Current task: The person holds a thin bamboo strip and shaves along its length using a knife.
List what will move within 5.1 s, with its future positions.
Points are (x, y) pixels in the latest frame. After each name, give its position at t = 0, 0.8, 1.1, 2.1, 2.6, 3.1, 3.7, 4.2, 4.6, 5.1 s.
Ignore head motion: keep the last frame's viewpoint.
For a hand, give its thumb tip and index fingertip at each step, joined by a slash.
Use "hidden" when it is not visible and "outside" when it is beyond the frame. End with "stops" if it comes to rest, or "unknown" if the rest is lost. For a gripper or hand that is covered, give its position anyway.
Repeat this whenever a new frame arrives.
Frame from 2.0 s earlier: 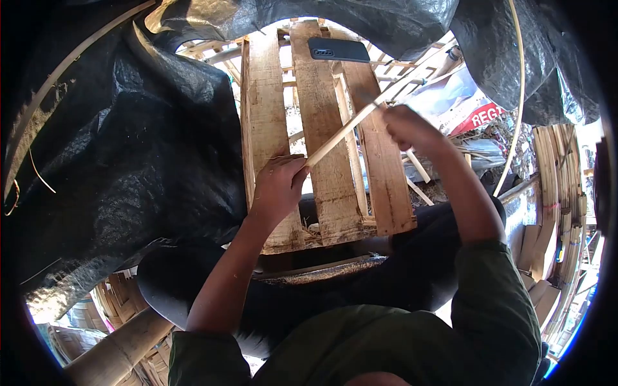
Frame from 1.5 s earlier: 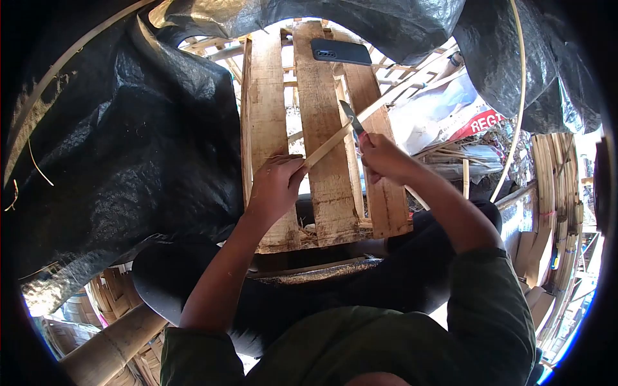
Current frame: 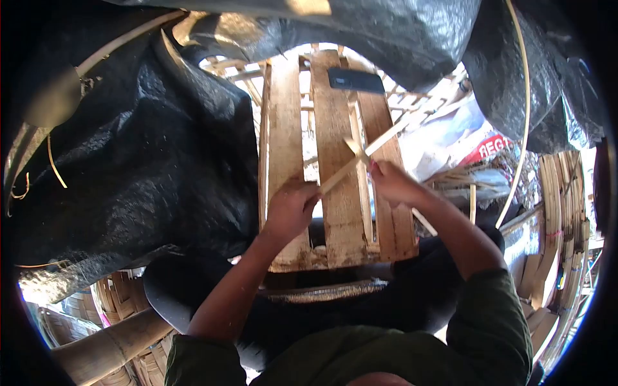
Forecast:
pink-handled knife: (363, 156) (367, 158) (366, 158) (365, 159) (400, 127) (392, 128) (377, 144) (361, 155) (365, 156) (413, 126)
left hand: (320, 195)/(317, 192) (312, 205)/(313, 178) (253, 179)/(259, 161) (291, 225)/(292, 210) (308, 211)/(310, 196) (308, 205)/(308, 195) stops
right hand: (368, 162)/(374, 179) (372, 172)/(376, 175) (370, 170)/(374, 171) (369, 167)/(373, 175) (401, 133)/(402, 150) (392, 143)/(393, 157) (385, 145)/(387, 158) (370, 162)/(374, 174) (379, 158)/(381, 173) (395, 142)/(395, 157)

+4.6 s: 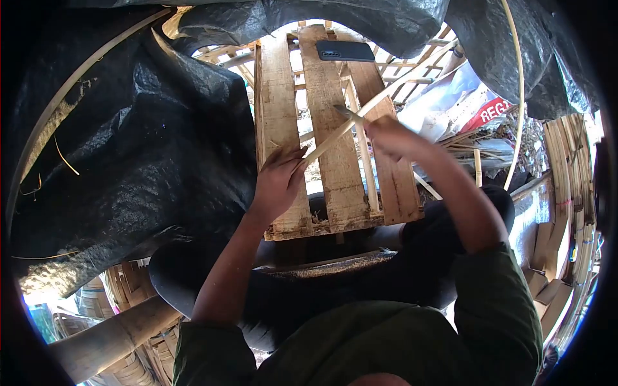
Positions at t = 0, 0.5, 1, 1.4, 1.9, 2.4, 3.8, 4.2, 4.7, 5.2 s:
pink-handled knife: (357, 119) (402, 85) (364, 118) (396, 83) (356, 120) (374, 115) (346, 128) (343, 129) (370, 104) (366, 105)
right hand: (371, 119)/(376, 134) (386, 102)/(388, 117) (373, 117)/(375, 130) (385, 97)/(386, 113) (362, 128)/(370, 142) (366, 116)/(373, 134) (357, 135)/(361, 143) (352, 132)/(359, 148) (370, 115)/(373, 134) (376, 96)/(382, 109)

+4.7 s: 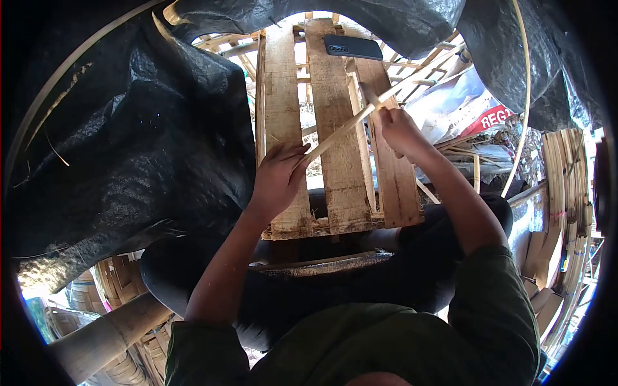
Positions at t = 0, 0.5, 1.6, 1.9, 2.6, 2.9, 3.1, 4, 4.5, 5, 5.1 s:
long thin bamboo strip: (376, 103) (377, 103) (370, 96) (364, 98) (376, 92) (379, 100) (383, 97) (383, 109) stops
pink-handled knife: (377, 103) (375, 104) (356, 139) (351, 145) (374, 133) (351, 134) (348, 132) (388, 95) (336, 152) (394, 97) (367, 118)
left hand: (303, 162)/(307, 153) (306, 168)/(308, 157) (300, 153)/(297, 146) (300, 152)/(297, 147) (300, 153)/(298, 148) (306, 165)/(304, 161) (308, 162)/(306, 161) (320, 170)/(318, 163) (316, 172)/(317, 165) (313, 166)/(314, 166) (313, 166)/(314, 166)
right hand: (377, 115)/(378, 135) (386, 96)/(391, 111) (366, 147)/(370, 145) (363, 153)/(365, 150) (383, 144)/(388, 142) (362, 147)/(364, 144) (361, 144)/(361, 141) (399, 104)/(395, 105) (349, 148)/(360, 163) (388, 109)/(390, 126) (381, 116)/(384, 133)

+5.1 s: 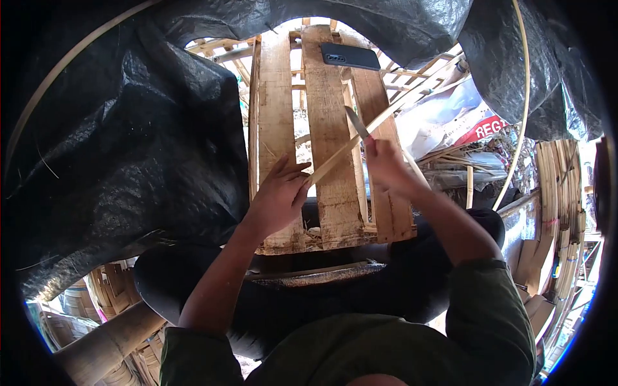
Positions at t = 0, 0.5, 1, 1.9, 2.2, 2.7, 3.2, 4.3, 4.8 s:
pink-handled knife: (363, 132) (383, 113) (351, 142) (371, 129) (433, 92) (381, 121) (353, 144) (354, 147) (395, 115)
left hand: (307, 182)/(308, 181) (307, 182)/(307, 182) (309, 184)/(308, 183) (305, 187)/(299, 188) (307, 188)/(297, 190) (307, 187)/(299, 180) (306, 187)/(297, 185) stops
right hand: (377, 130)/(379, 147) (387, 121)/(388, 138) (358, 150)/(365, 165) (373, 131)/(374, 149) (428, 100)/(421, 113) (384, 126)/(385, 146) (365, 143)/(368, 161) (364, 154)/(364, 160) (389, 129)/(391, 144)

